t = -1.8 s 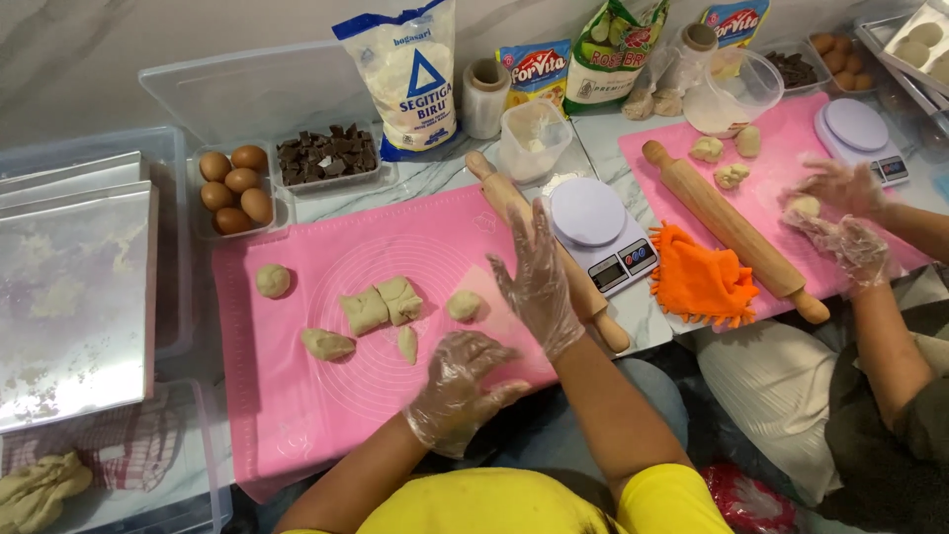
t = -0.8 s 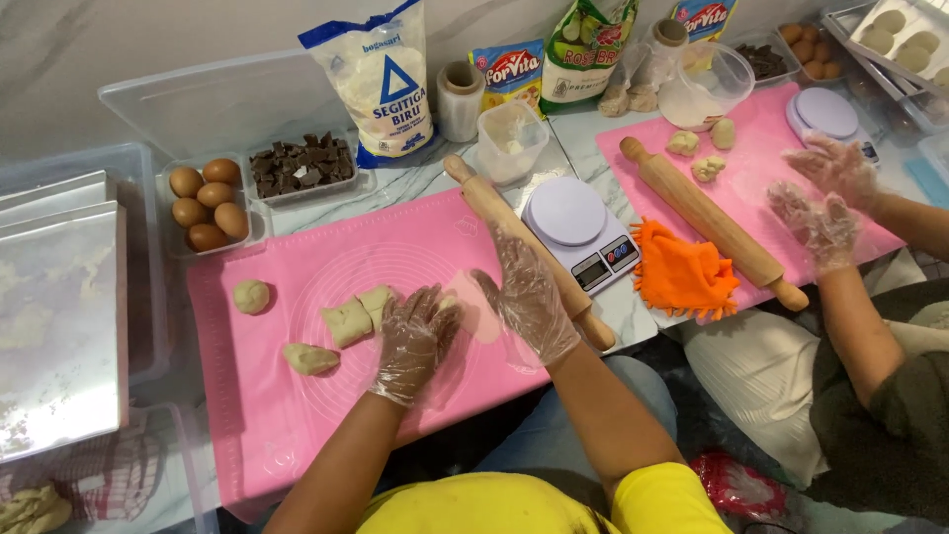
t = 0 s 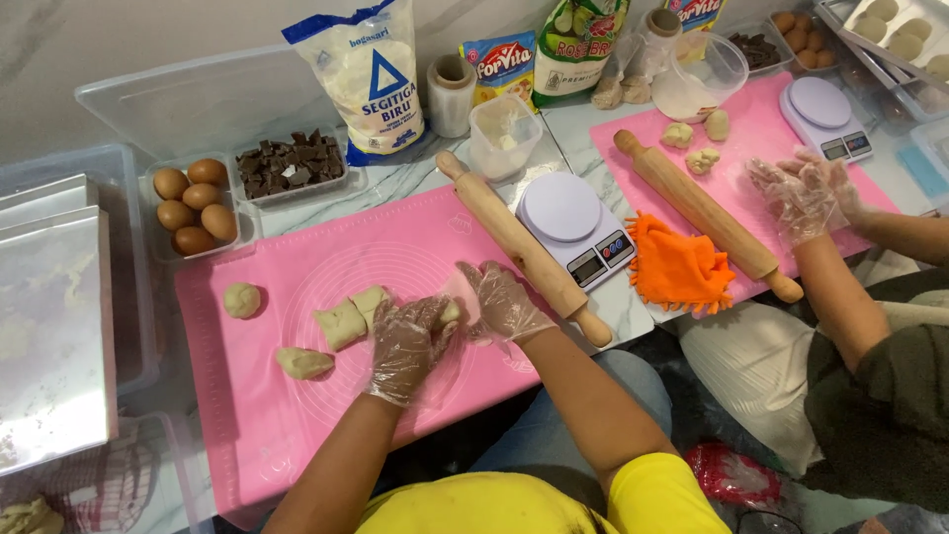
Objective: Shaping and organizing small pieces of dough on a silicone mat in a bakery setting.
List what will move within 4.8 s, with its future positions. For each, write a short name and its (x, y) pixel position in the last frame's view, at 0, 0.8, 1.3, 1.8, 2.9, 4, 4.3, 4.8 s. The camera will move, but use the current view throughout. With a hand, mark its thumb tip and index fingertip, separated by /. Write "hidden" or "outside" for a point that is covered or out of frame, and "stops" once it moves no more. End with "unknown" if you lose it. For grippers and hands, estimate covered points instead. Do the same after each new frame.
pale pink plastic dough scraper: (461, 292) (476, 300) (488, 279) (477, 270) stops
left hand: (457, 324)/(451, 297) (453, 320)/(450, 299) (442, 317)/(435, 298) (448, 330)/(447, 322) (443, 325)/(435, 312) (446, 330)/(452, 303) (444, 330)/(454, 305) (449, 328)/(449, 316)
right hand: (462, 333)/(458, 258) (473, 295)/(488, 266) (498, 267)/(516, 266) (453, 342)/(454, 315) (450, 310)/(451, 289) (476, 308)/(470, 283) (482, 303)/(472, 298) (464, 307)/(464, 265)

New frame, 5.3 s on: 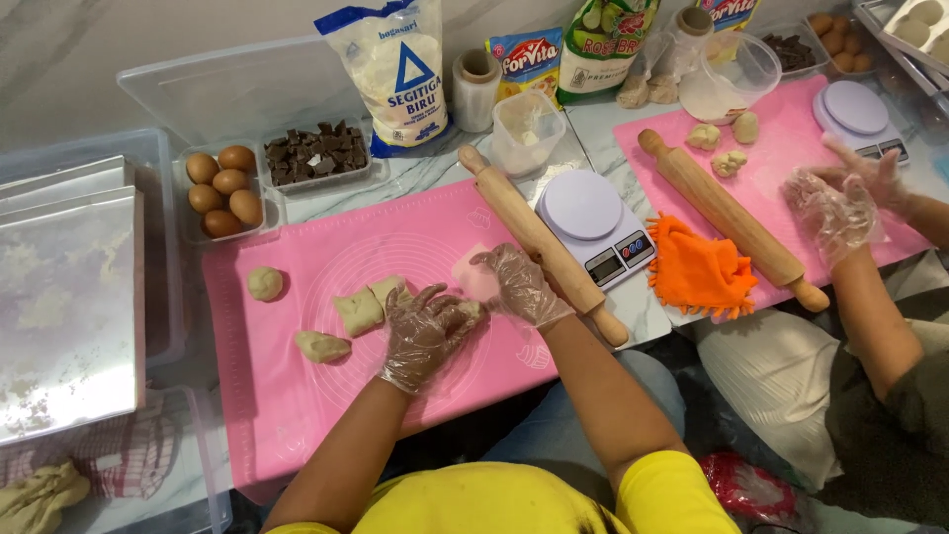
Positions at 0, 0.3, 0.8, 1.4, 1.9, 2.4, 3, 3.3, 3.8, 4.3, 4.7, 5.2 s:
pale pink plastic dough scraper: (476, 274) (471, 278) (473, 274) (472, 284) (473, 283) (464, 283) (483, 276) (495, 252) (496, 264) stops
left hand: (470, 326)/(464, 321) (464, 322)/(468, 308) (467, 323)/(470, 310) (466, 323)/(469, 309) (466, 325)/(468, 313) (464, 330)/(466, 314) (468, 325)/(466, 319) (467, 326)/(464, 321) (469, 327)/(464, 317) (466, 327)/(462, 318) (467, 325)/(460, 317) (443, 319)/(435, 281)
right hand: (478, 297)/(473, 258) (472, 290)/(469, 253) (474, 285)/(472, 254) (479, 295)/(478, 269) (478, 292)/(479, 269) (462, 294)/(465, 273) (468, 278)/(485, 250) (490, 243)/(508, 219) (463, 285)/(466, 253) (466, 276)/(467, 259) (487, 264)/(480, 257) (445, 298)/(446, 283)

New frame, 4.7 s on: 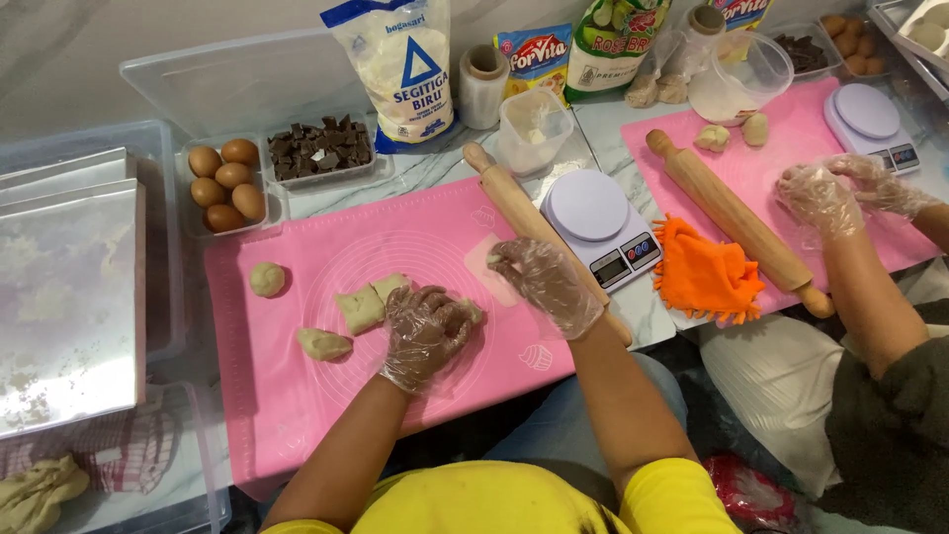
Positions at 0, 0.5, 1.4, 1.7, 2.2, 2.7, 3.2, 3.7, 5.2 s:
small dough ball: (470, 313) (464, 317) (452, 314) (465, 288) (542, 235) (568, 207) (568, 207) (550, 217) (467, 271)
left hand: (469, 324)/(462, 316) (445, 318)/(438, 280) (351, 348)/(358, 301) (367, 355)/(350, 360) (391, 345)/(385, 349) (408, 328)/(410, 326) (416, 312)/(419, 304) (410, 296)/(408, 290) (435, 300)/(450, 280)
right hand: (490, 263)/(484, 256) (448, 297)/(449, 281) (462, 303)/(457, 303) (482, 289)/(449, 258) (545, 209)/(537, 202) (620, 181)/(634, 152) (730, 188)/(727, 176) (543, 229)/(546, 196) (474, 271)/(460, 250)

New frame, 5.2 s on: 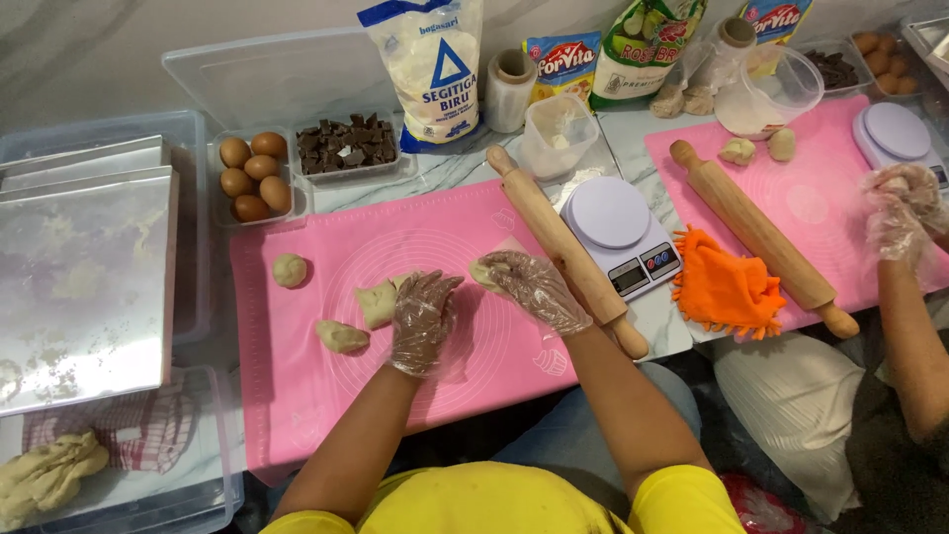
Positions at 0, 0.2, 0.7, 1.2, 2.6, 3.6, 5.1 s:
small dough ball: (486, 273) (473, 286) (462, 287) (465, 294) (480, 310) (475, 299) (475, 307)
left hand: (451, 300)/(467, 280) (470, 306)/(464, 285) (463, 311)/(452, 273) (469, 309)/(460, 286) (492, 336)/(478, 293) (487, 334)/(466, 312) (477, 316)/(470, 295)
right hand: (493, 273)/(480, 252) (483, 280)/(471, 255) (467, 306)/(459, 267) (457, 312)/(454, 275) (473, 273)/(467, 275) (458, 304)/(464, 284) (460, 281)/(450, 269)

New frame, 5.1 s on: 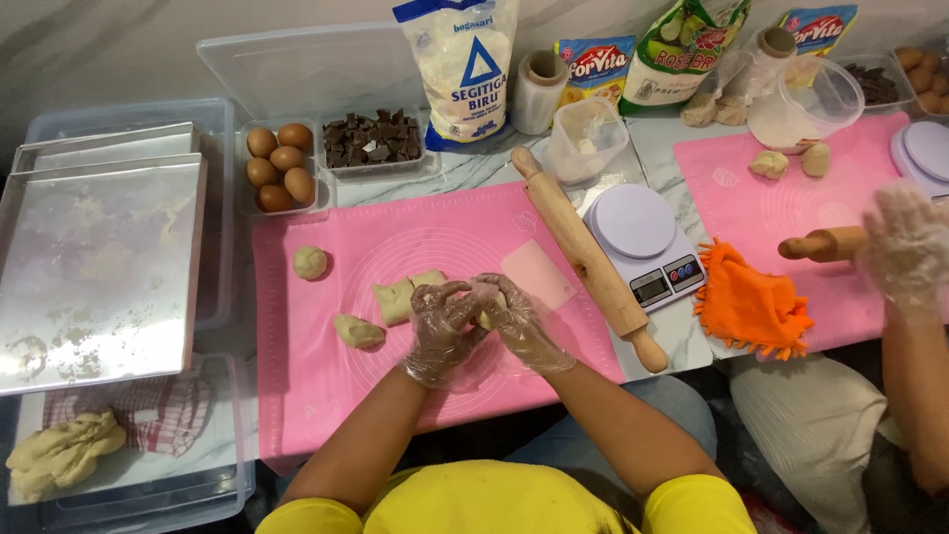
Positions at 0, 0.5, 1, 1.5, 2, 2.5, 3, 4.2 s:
left hand: (489, 320)/(484, 298) (492, 317)/(485, 297) (498, 333)/(489, 299) (493, 319)/(487, 297) (482, 327)/(475, 294) (488, 323)/(482, 303) (485, 319)/(477, 288) (490, 319)/(479, 277)
right hand: (474, 285)/(465, 272) (503, 278)/(491, 271) (494, 294)/(492, 264) (467, 307)/(475, 264) (483, 296)/(502, 246) (460, 316)/(464, 270) (489, 302)/(500, 243) (467, 306)/(479, 255)

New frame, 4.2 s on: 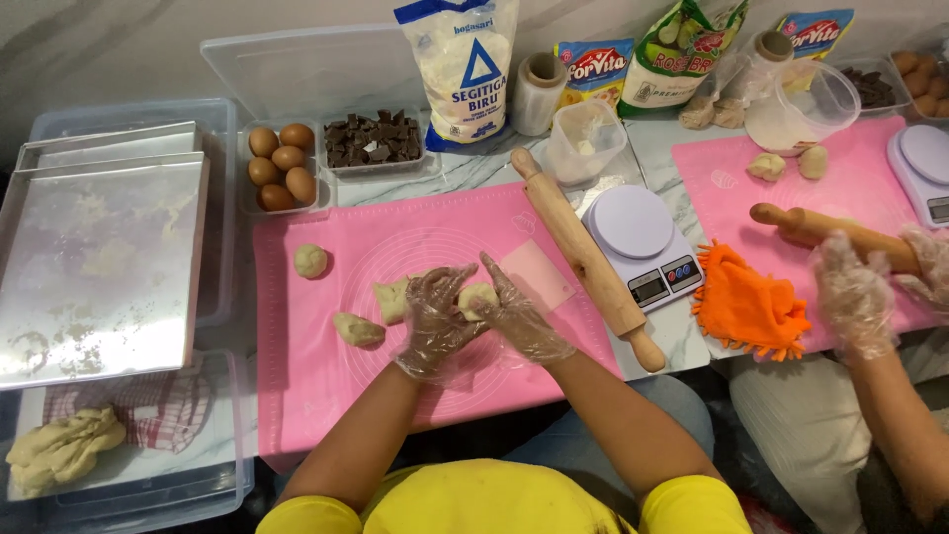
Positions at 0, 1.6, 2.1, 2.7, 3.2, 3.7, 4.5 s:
pale pink plastic dough scraper: (537, 276) (537, 276) (537, 276) (537, 276) (537, 276) (537, 276) (517, 286)
small dough ball: (476, 301) (480, 323) (470, 319) (457, 313) (436, 310) (491, 296) (484, 292)
left hand: (488, 316)/(477, 273) (492, 333)/(485, 305) (483, 303)/(473, 281) (486, 314)/(468, 292) (469, 308)/(452, 282) (454, 304)/(438, 272) (477, 294)/(464, 276)
right hand: (466, 302)/(478, 252) (458, 340)/(470, 259) (508, 274)/(507, 236) (514, 305)/(516, 263) (445, 336)/(441, 301) (479, 322)/(479, 264) (492, 300)/(501, 263)

